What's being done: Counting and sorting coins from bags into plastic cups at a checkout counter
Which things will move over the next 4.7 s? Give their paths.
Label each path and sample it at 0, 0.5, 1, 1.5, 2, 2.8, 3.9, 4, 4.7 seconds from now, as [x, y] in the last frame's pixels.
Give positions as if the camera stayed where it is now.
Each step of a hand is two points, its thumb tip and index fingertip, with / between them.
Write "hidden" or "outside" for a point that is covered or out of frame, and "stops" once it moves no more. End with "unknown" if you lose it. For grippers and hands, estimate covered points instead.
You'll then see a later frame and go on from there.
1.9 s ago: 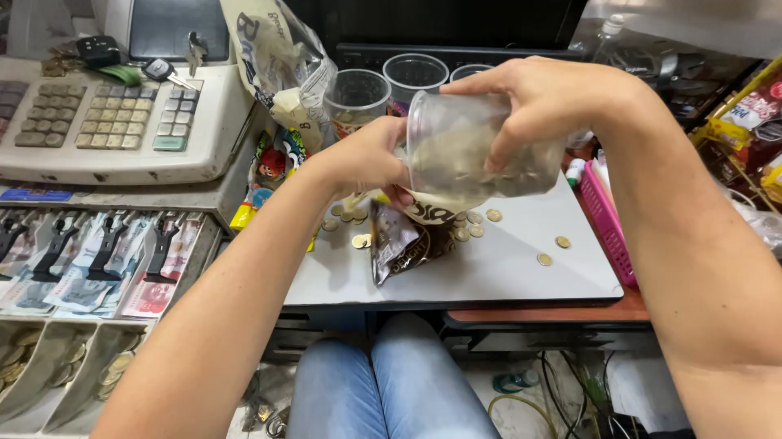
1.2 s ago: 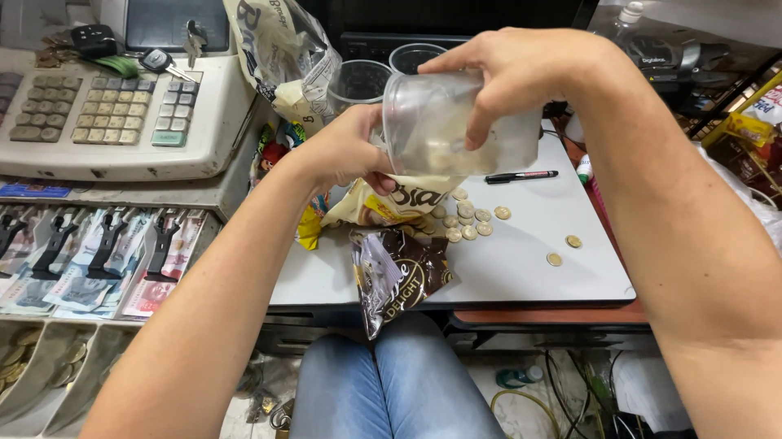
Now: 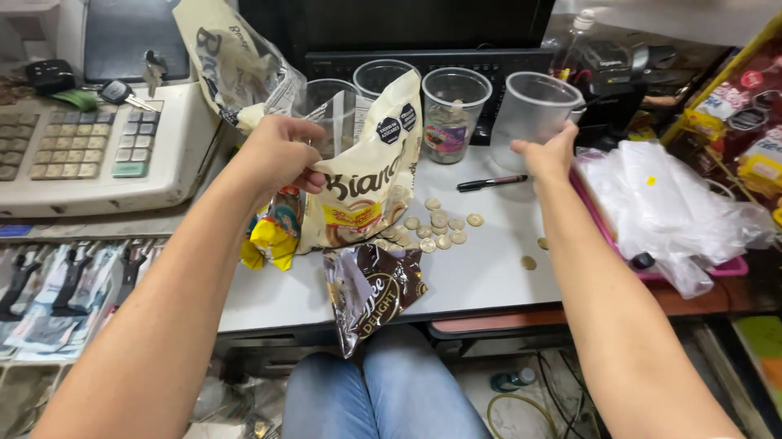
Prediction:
cream Bianchi bag with torn strip: [364, 180] [363, 182] [347, 187] [363, 187] [363, 187] [393, 97] [421, 195] [420, 198] [435, 196]
brown Coffee Delight bag: [370, 289] [370, 289] [425, 164] [214, 63] hidden hidden hidden hidden hidden
cream Bianchi bag with nutrition label: [238, 67] [238, 67] [238, 67] [246, 92] [241, 52] [276, 71] stops
left hand: [312, 157]/[325, 135] [320, 152]/[325, 135] [353, 148]/[329, 99] [249, 128]/[251, 121] [308, 139]/[263, 84] [341, 78]/[352, 73] [420, 181]/[423, 186] [415, 175]/[426, 163] [405, 175]/[427, 150]
right hand: [509, 142]/[564, 119] [398, 275]/[440, 216] [472, 179]/[478, 145] [255, 65]/[233, 55] [331, 66]/[305, 62] outside [544, 141]/[545, 135] [523, 164]/[523, 157] [449, 174]/[452, 182]

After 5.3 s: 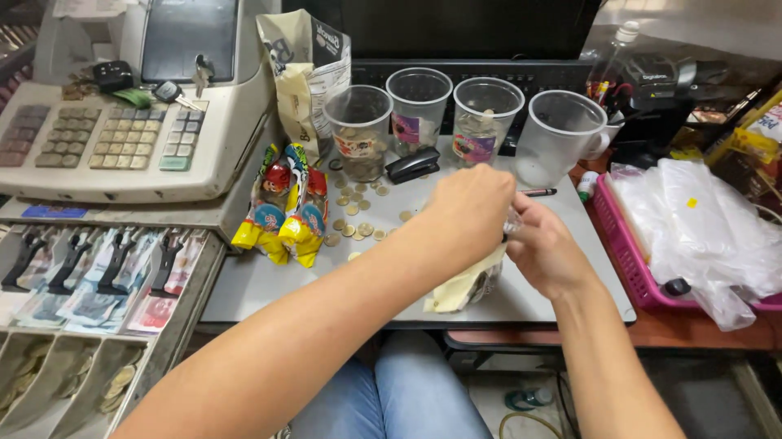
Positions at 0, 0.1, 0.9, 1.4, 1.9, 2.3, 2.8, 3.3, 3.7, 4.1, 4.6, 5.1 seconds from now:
cream Bianchi bag with torn strip: [470, 278] [469, 279] [455, 260] [457, 258] [501, 226] [481, 255] [482, 256] [508, 246] [488, 267] [488, 252] [494, 255] [492, 259]
left hand: [486, 210]/[493, 212] [484, 217]/[486, 215] [459, 233]/[445, 203] [463, 210]/[462, 193] [523, 236]/[506, 227] [449, 254]/[523, 314] [487, 285]/[494, 240] [488, 230]/[505, 228] [462, 243]/[478, 238] [467, 246]/[471, 241] [490, 255]/[481, 243] [482, 258]/[486, 246]
right hand: [493, 225]/[479, 189] [504, 237]/[501, 210] [453, 252]/[468, 240] [465, 234]/[471, 234] [528, 163]/[529, 175] [539, 195]/[528, 210] [559, 262]/[562, 254] [510, 207]/[507, 198] [483, 231]/[483, 211] [488, 251]/[504, 241] [493, 261]/[516, 252] [491, 268]/[510, 265]

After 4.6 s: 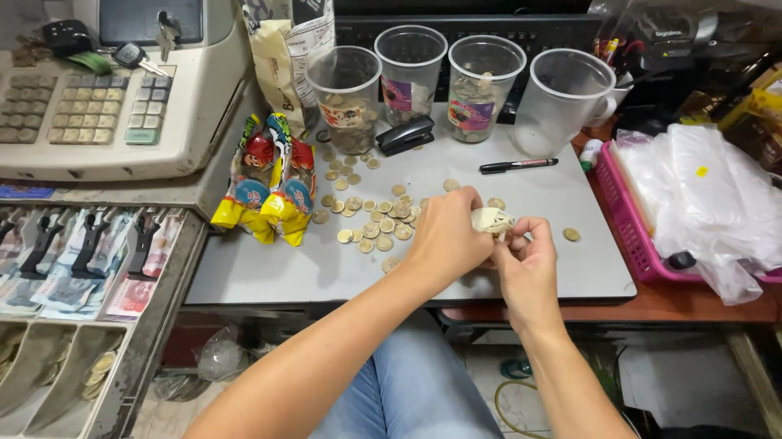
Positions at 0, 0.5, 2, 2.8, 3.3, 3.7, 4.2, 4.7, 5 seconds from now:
cream Bianchi bag with torn strip: [490, 234] [488, 238] [489, 228] [491, 233] [475, 230] [474, 236] [474, 236] [479, 235] [460, 244]
black marker pen: [518, 165] [518, 165] [518, 165] [518, 165] [487, 168] [552, 286] [611, 301] [615, 295] [573, 289]
left hand: [486, 235]/[477, 221] [478, 237]/[482, 224] [504, 231]/[501, 193] [512, 251]/[495, 222] [489, 244]/[456, 187] [509, 314]/[508, 272] [426, 250]/[450, 236] [468, 227]/[469, 236] [471, 220]/[468, 226]
right hand: [489, 239]/[513, 230] [487, 247]/[507, 244] [489, 200]/[490, 208] [505, 194]/[527, 226] [510, 172]/[511, 172] [562, 300]/[539, 284] [636, 317]/[614, 323] [627, 296]/[606, 266] [547, 289]/[553, 272]

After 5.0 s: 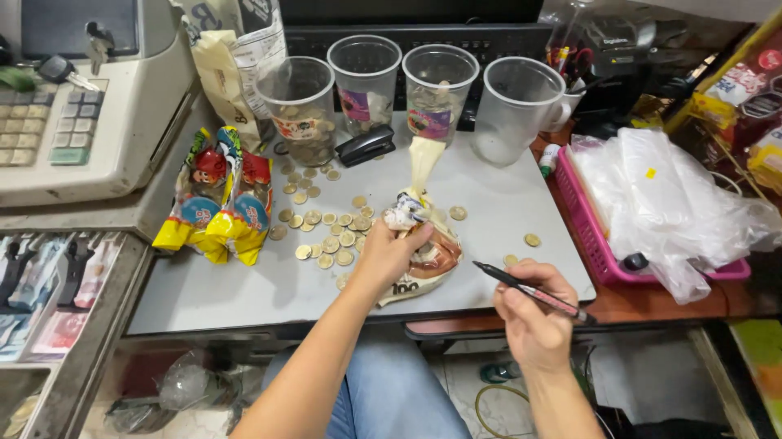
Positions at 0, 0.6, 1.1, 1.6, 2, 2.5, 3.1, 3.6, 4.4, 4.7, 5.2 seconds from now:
black marker pen: [533, 293] [495, 307] [490, 311] [507, 300] [505, 310] [502, 304] [501, 307] [503, 305] [509, 302] stops
left hand: [431, 228]/[430, 234] [425, 227]/[425, 235] [424, 229]/[426, 232] [433, 232]/[430, 243] [434, 232]/[420, 253] [433, 231]/[414, 258] [433, 232]/[420, 254] [433, 232]/[418, 255] [432, 231]/[422, 251] stops
right hand: [508, 294]/[514, 276] [465, 295]/[471, 292] [458, 298]/[466, 295] [476, 288]/[480, 277] [468, 290]/[471, 290] [464, 284]/[467, 286] [464, 287]/[468, 289] [466, 284]/[471, 286] [475, 280]/[477, 283] stops

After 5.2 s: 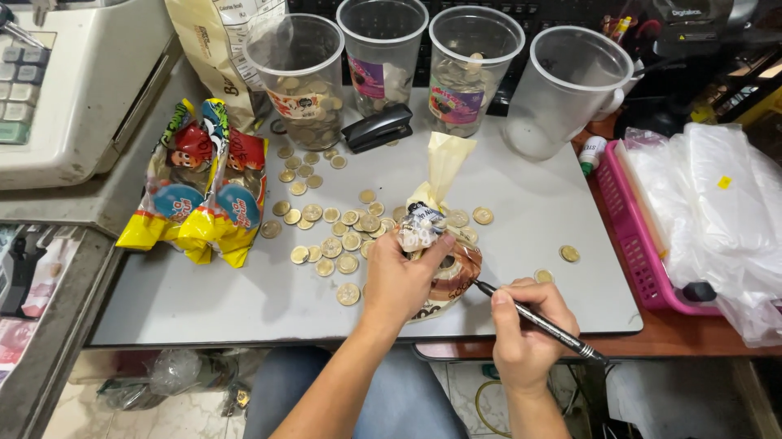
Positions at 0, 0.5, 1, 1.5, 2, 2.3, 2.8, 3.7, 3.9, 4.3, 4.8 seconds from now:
cream Bianchi bag with torn strip: [442, 260] [441, 260] [441, 260] [441, 260] [442, 259] [441, 260] [440, 262] [477, 283] [471, 279] [462, 265] [465, 269]
black marker pen: [540, 322] [544, 320] [525, 333] [511, 343] [517, 341] [536, 330] [552, 324] [530, 310] [540, 285] [600, 318] [574, 323]
left hand: [451, 237]/[440, 251] [450, 237]/[439, 256] [449, 238]/[440, 254] [449, 236]/[434, 256] [450, 236]/[435, 259] [449, 237]/[440, 250] [450, 238]/[440, 256] [486, 286]/[467, 260] [488, 286]/[449, 237] [488, 295]/[478, 291] [476, 299]/[475, 298]
right hand: [503, 294]/[505, 298] [508, 290]/[510, 298] [481, 306]/[485, 308] [468, 318]/[471, 318] [475, 316]/[479, 318] [494, 305]/[498, 311] [517, 303]/[518, 310] [485, 301]/[496, 295] [491, 284]/[513, 279] [580, 296]/[566, 278] [530, 314]/[526, 309]

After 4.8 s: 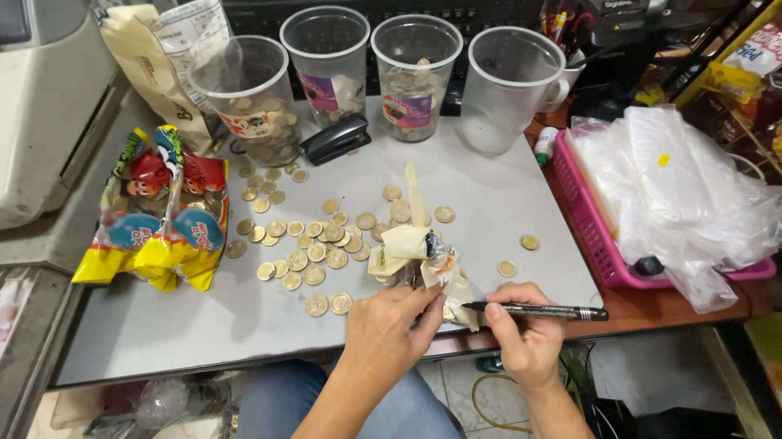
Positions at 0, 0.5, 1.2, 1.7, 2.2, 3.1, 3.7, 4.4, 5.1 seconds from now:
black marker pen: [535, 310] [529, 313] [530, 307] [535, 302] [538, 301] [545, 305] [517, 327] [542, 310] [553, 382]
left hand: [440, 297]/[439, 295] [439, 298]/[439, 296] [439, 298]/[445, 286] [440, 299]/[437, 298] [439, 299]/[438, 296] [438, 300]/[436, 299] [440, 299]/[443, 283] [444, 300]/[425, 312] [443, 370]/[450, 321]
right hand: [493, 306]/[491, 302] [488, 307]/[486, 305] [488, 302]/[487, 305] [495, 296]/[493, 300] [497, 295]/[495, 299] [498, 297]/[499, 301] [470, 317]/[473, 321] [501, 308]/[502, 315] [505, 383]/[498, 371]

